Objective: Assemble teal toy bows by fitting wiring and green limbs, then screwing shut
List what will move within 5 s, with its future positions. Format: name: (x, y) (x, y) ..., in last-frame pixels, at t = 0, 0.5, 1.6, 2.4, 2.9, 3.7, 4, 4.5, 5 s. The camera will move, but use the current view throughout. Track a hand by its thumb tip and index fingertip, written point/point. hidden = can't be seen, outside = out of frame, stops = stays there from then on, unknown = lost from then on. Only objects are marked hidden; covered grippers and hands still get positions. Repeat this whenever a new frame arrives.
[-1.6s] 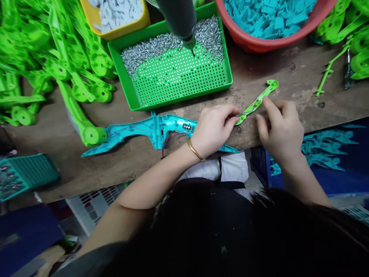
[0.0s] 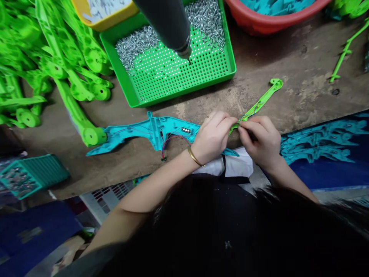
left hand: (231, 126)/(237, 122) (233, 127)/(239, 123) (231, 128)/(239, 128) (233, 126)/(239, 123) (234, 125)/(238, 124) (231, 124)/(232, 125) (231, 122)/(232, 125) (232, 123)/(233, 127) (230, 128)/(232, 129)
right hand: (241, 131)/(239, 127) (243, 131)/(243, 128) (250, 119)/(252, 121) (251, 113)/(250, 114) (251, 121)/(246, 112) (243, 128)/(242, 118) (234, 133)/(235, 124) (234, 131)/(234, 125) (239, 128)/(234, 125)

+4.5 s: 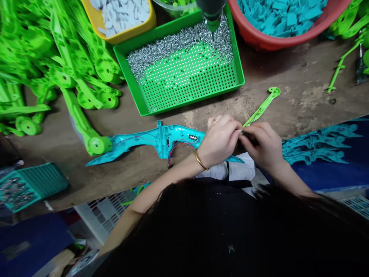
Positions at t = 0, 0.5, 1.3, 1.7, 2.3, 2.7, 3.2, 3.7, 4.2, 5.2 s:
thin red and blue wire: (243, 129) (243, 127) (240, 130) (239, 129) (239, 128) (243, 126) (243, 127) (244, 125) (247, 120) (234, 129)
left hand: (239, 130)/(240, 133) (238, 134)/(239, 135) (236, 140)/(237, 138) (238, 140)/(238, 139) (237, 139)/(237, 138) (235, 139)/(236, 140) (236, 139)/(235, 140) (235, 139)/(237, 139) (238, 132)/(241, 126) (230, 148)/(221, 144)
right hand: (241, 137)/(241, 131) (246, 134)/(242, 131) (242, 132)/(244, 134) (242, 132)/(243, 135) (246, 141)/(238, 131) (254, 124)/(252, 120) (254, 121)/(252, 121) (257, 125)/(251, 118) (257, 122)/(253, 114) (237, 132)/(240, 132)

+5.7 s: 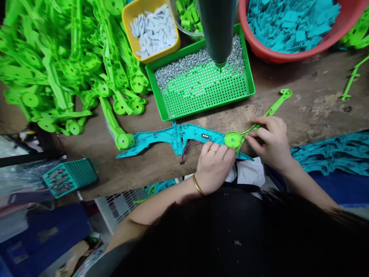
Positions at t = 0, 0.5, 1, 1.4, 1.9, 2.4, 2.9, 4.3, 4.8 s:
green limb base half with hooked tip: (258, 124) (258, 124) (259, 123) (260, 123) (260, 120) (256, 126) (257, 124) (250, 128) (250, 128)
thin red and blue wire: (243, 135) (241, 136) (236, 137) (230, 138) (216, 138) (210, 137) (210, 136) (220, 143) (220, 143)
left hand: (236, 155)/(232, 153) (234, 152)/(231, 157) (222, 142)/(221, 142) (214, 139)/(218, 138) (210, 136)/(212, 137) (201, 133)/(209, 139) (203, 134)/(209, 139) (198, 151)/(208, 143) (198, 161)/(207, 151)
right hand: (247, 136)/(251, 137) (247, 136)/(251, 138) (244, 135)/(250, 138) (246, 136)/(251, 137) (225, 146)/(227, 138) (215, 143)/(215, 142) (211, 155)/(214, 143) unknown

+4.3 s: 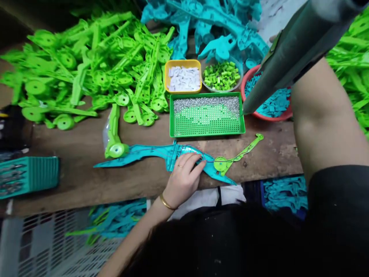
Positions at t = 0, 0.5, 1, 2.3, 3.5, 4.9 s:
clear plastic blade insert: hidden hidden (294, 148) (246, 159) (246, 159) (243, 161)
left hand: (197, 170)/(207, 164) (195, 178)/(204, 171) (229, 189)/(225, 163) (231, 186)/(224, 161) (227, 184)/(230, 167) (239, 199)/(234, 194)

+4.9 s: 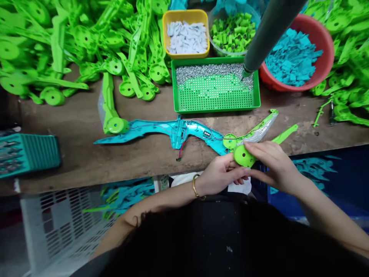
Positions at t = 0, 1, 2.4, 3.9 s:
teal toy bow body: (179, 132) (179, 132) (177, 142) (175, 138)
green limb base half with hooked tip: (253, 132) (255, 131) (266, 157) (260, 142)
clear plastic blade insert: (258, 134) (261, 131) (270, 160) (263, 144)
green limb cover half: (264, 148) (252, 133) (267, 153) (257, 138)
left hand: (257, 172)/(247, 170) (222, 152)/(218, 158) (235, 167)/(236, 162) (237, 153)/(240, 149)
right hand: (245, 174)/(243, 148) (232, 156)/(227, 135) (250, 161)/(251, 156) (281, 99)/(276, 108)

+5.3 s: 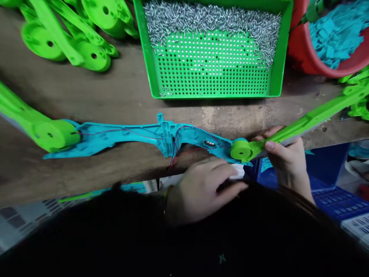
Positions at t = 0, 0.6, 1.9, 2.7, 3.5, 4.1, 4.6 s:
teal toy bow body: (166, 136) (161, 139) (164, 139) (181, 137) (184, 146) (187, 146) (185, 139)
green limb base half with hooked tip: (288, 137) (293, 142) (272, 136) stops
thin red and blue wire: (210, 135) hidden hidden hidden (211, 122) (215, 124) (208, 115)
clear plastic blade insert: (295, 138) (298, 144) (276, 144) (279, 139) stops
green limb cover half: (288, 132) (293, 137) (273, 132) stops
left hand: (248, 181)/(244, 177) (249, 153)/(244, 149) (248, 151)/(239, 144) (192, 118)/(187, 101) (180, 142)/(183, 136) (205, 135)/(209, 132) (187, 141)/(193, 128)
right hand: (263, 143)/(268, 135) (249, 154)/(256, 143) (319, 98)/(295, 103) (253, 155)/(262, 158) (189, 180)/(186, 175) (191, 184)/(187, 176) (207, 126)/(200, 121)

